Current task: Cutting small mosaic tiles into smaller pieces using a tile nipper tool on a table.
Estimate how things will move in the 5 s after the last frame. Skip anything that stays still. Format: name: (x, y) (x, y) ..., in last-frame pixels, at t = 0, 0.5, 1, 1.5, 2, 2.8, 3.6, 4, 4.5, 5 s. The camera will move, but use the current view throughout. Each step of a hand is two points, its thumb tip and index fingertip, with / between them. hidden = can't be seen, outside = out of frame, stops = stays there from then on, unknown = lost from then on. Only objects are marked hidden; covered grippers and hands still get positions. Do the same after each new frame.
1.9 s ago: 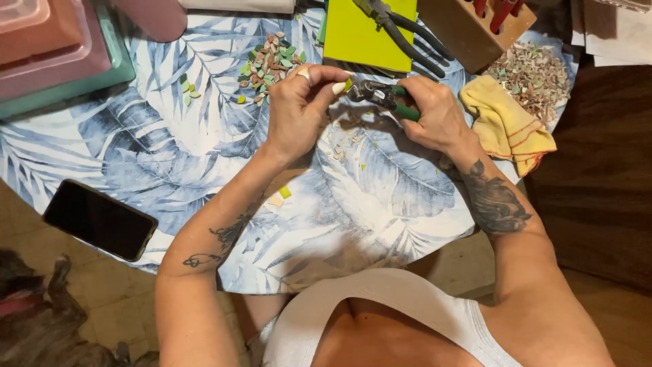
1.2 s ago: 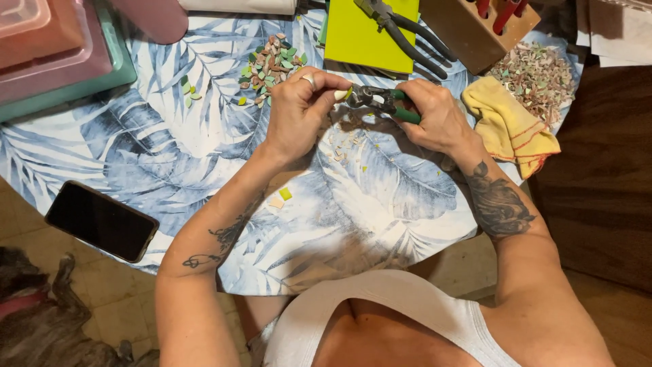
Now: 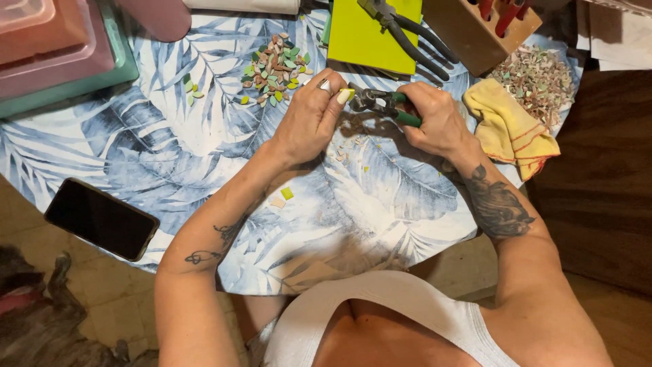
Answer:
small lime-green tile piece: (350, 94) (349, 98) (349, 100) (348, 96) (347, 95) (347, 100) (347, 100) (344, 99) (341, 106) (342, 107)
left hand: (341, 90)/(344, 104) (340, 94)/(341, 106) (340, 94)/(342, 109) (340, 93)/(340, 104) (339, 92)/(341, 106) (339, 93)/(339, 108) (341, 95)/(339, 108) (338, 92)/(332, 106) (331, 99)/(329, 100) (337, 100)/(331, 100)

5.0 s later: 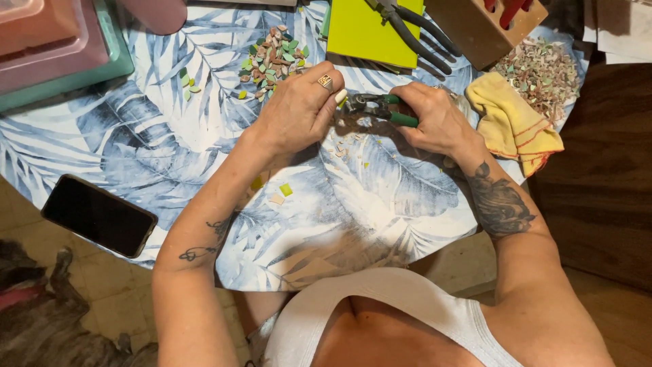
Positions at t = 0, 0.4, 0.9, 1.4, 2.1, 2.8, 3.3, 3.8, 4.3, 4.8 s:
left hand: (337, 94)/(331, 95) (339, 87)/(327, 104) (339, 91)/(341, 103) (339, 90)/(339, 103) (339, 96)/(337, 103) (340, 95)/(333, 106) (341, 93)/(339, 106) (338, 97)/(336, 102) (338, 97)/(339, 103) (340, 100)/(342, 105)

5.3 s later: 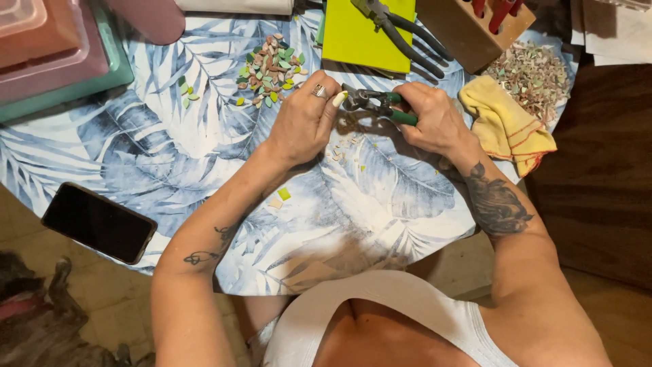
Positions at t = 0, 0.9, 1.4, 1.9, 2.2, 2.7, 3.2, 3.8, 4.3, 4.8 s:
green-handled tile nipper: (378, 103) (375, 105) (375, 105) (376, 106) (376, 106) (376, 107) (376, 106) (406, 71) stops
small lime-green tile piece: (344, 95) (342, 103) (341, 103) (341, 105) (342, 105) (342, 106) (340, 104) (306, 80) hidden hidden
left hand: (337, 97)/(338, 103) (334, 101)/(332, 109) (334, 101)/(332, 109) (332, 102)/(333, 112) (334, 103)/(333, 111) (334, 103)/(333, 113) (332, 101)/(333, 110) (301, 72)/(290, 92) (292, 92)/(283, 96) (294, 85)/(276, 87)
right hand: (391, 111)/(391, 100) (390, 118)/(386, 99) (392, 121)/(385, 96) (391, 120)/(386, 96) (391, 119)/(387, 99) (391, 116)/(389, 102) (391, 114)/(388, 104) (396, 98)/(394, 99) stops

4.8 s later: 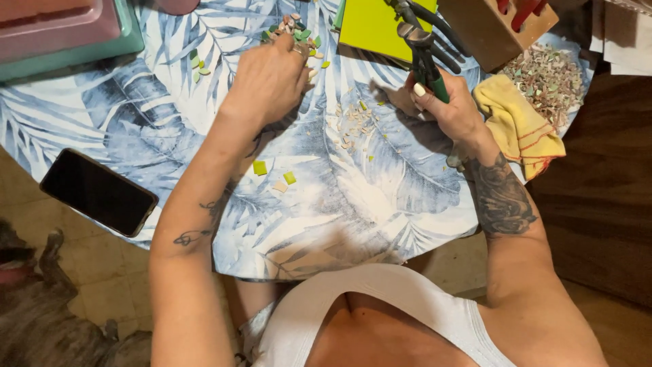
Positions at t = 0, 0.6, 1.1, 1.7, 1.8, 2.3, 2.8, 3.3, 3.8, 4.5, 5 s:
green-handled tile nipper: (424, 60) (425, 50) (410, 71) (407, 84) (405, 88) (400, 91) (400, 92) (395, 95) stops
small lime-green square tile: (289, 177) (327, 123) (367, 65) (368, 66) (368, 68) (363, 63) (367, 69) (368, 72) (366, 78) stops
left hand: (310, 66)/(291, 67) (278, 173)/(287, 173) (369, 68)/(364, 56) (361, 66)/(367, 55) (362, 67)/(368, 58) (355, 70)/(358, 59) (361, 65)/(360, 61) (364, 71)/(361, 67) (358, 69)/(366, 65) (363, 64)/(364, 68) (362, 79)/(356, 89)
right hand: (413, 88)/(408, 90) (414, 83)/(409, 86) (410, 93)/(416, 71) (424, 106)/(424, 85) (425, 110)/(422, 90) (417, 112)/(418, 90) (416, 114)/(416, 91) (411, 114)/(412, 92) (412, 115)/(413, 91) (418, 121)/(415, 105) (416, 119)/(414, 103)

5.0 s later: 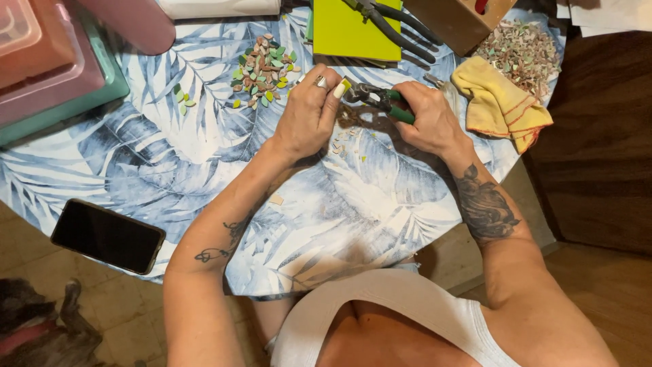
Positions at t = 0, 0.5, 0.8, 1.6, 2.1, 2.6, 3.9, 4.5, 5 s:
left hand: (339, 87)/(336, 97) (337, 89)/(336, 99) (338, 88)/(334, 100) (333, 94)/(329, 103) (331, 98)/(330, 102) (339, 88)/(333, 102) (333, 96)/(328, 105) (334, 94)/(331, 105) (337, 90)/(335, 102)
right hand: (400, 115)/(394, 100) (401, 118)/(400, 108) (401, 117)/(407, 114) (401, 120)/(392, 103) (398, 117)/(392, 106) (401, 119)/(398, 110) stops

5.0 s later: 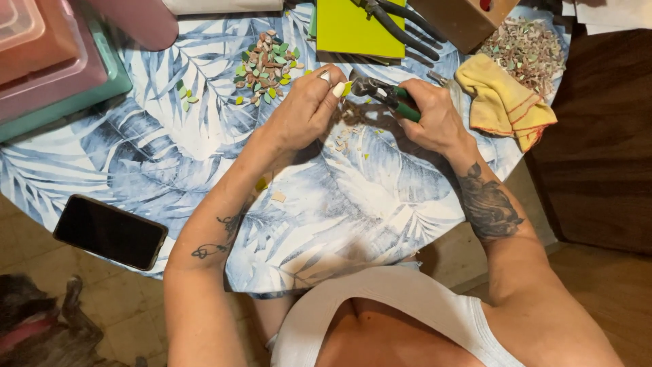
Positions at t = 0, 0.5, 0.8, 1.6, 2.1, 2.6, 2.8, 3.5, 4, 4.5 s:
right hand: (403, 113)/(402, 103) (403, 112)/(400, 97) (403, 116)/(398, 101) (403, 116)/(396, 97) (401, 117)/(395, 94) (396, 114)/(394, 94) (397, 112)/(396, 100) (399, 112)/(399, 101) (402, 112)/(395, 93) (397, 105)/(401, 85)

